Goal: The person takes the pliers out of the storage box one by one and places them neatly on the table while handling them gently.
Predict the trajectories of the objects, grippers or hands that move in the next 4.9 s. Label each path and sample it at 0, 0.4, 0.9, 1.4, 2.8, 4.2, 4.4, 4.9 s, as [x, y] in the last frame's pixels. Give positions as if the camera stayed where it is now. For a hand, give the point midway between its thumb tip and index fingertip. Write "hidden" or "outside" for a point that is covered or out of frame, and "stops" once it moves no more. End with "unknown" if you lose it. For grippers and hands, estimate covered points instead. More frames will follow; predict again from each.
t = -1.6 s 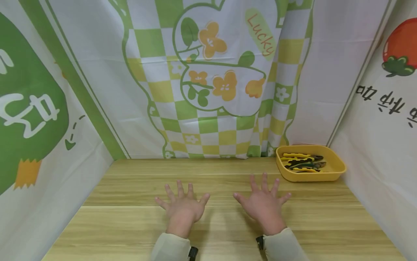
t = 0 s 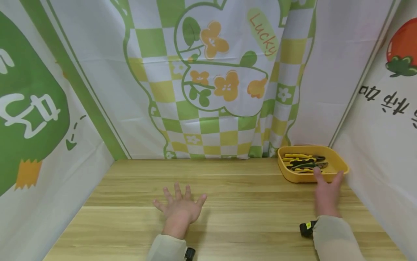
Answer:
yellow plastic storage box: [313, 164] [313, 164] [313, 164] [312, 164] [307, 168] [297, 174] [296, 174] [292, 175]
yellow and black combination pliers: [308, 171] [308, 171] [308, 171] [308, 171] [303, 175] [298, 183] [296, 183] [291, 184]
yellow and black combination pliers: [305, 157] [305, 157] [305, 157] [305, 157] [299, 161] [290, 167] [289, 167] [285, 167]
left hand: [192, 188] [190, 188] [189, 188] [188, 187] [187, 188] [183, 187] stops
right hand: [323, 169] [334, 167] [334, 163] [336, 163] [327, 169] [313, 167] [312, 169] [308, 173]

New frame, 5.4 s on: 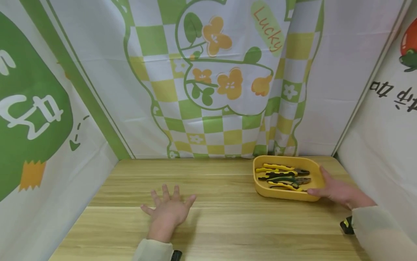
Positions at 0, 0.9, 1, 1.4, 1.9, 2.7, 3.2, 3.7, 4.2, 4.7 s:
yellow plastic storage box: [289, 178] [271, 186] [269, 187] [260, 193] [248, 202] [240, 210] stops
yellow and black combination pliers: [288, 187] [271, 197] [269, 198] [260, 205] [252, 215] [244, 223] stops
yellow and black combination pliers: [283, 170] [267, 178] [265, 178] [256, 183] [245, 192] [238, 197] stops
left hand: [181, 189] [180, 189] [180, 189] [178, 190] [177, 191] [177, 192] [175, 191] [175, 191] [183, 188] [203, 189]
right hand: [306, 177] [290, 185] [288, 186] [280, 192] [270, 200] [264, 207] [266, 207] stops

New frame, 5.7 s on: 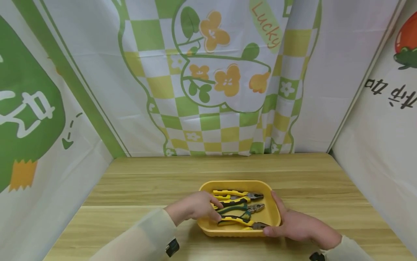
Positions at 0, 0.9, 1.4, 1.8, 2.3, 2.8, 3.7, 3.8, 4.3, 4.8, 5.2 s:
yellow and black combination pliers: [240, 222] [242, 222] [243, 223] [243, 221] [240, 214] [231, 199] [172, 191] [168, 196] [165, 206] stops
left hand: [216, 212] [221, 216] [222, 219] [221, 215] [216, 206] [204, 193] [153, 197] [150, 202] [146, 213] [149, 216] [150, 217]

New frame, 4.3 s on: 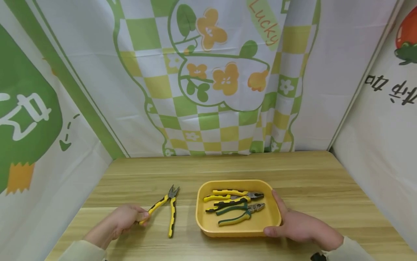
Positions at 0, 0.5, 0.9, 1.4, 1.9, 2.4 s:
left hand: [145, 214] [148, 217] [150, 218] [169, 208] [171, 212] [162, 210]

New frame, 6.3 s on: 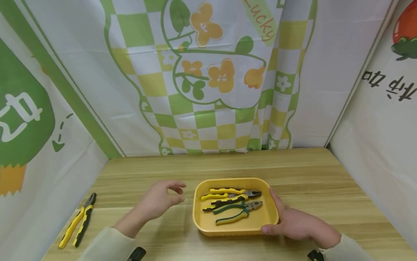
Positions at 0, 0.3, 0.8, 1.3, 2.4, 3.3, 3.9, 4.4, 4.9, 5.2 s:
yellow and black combination pliers: [233, 194] [233, 194] [233, 194] [234, 193] [236, 193] [238, 193] [239, 190] [229, 173] [211, 165] [188, 168]
left hand: [181, 190] [200, 193] [211, 200] [214, 202] [216, 203] [215, 194] [216, 189] [207, 174] [190, 173] [171, 177]

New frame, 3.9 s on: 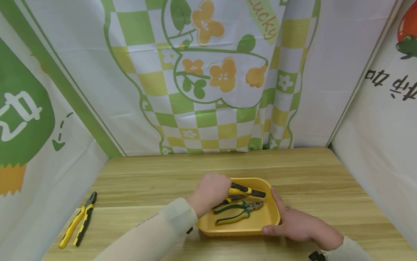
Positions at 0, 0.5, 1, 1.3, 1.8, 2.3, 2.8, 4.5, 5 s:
yellow and black combination pliers: [240, 190] [230, 173] [212, 165] [189, 168] [164, 190] [163, 202] [165, 204] [106, 206] [103, 207]
left hand: [217, 189] [208, 174] [191, 173] [171, 177] [147, 198] [145, 213] [161, 202] [102, 215] [99, 218]

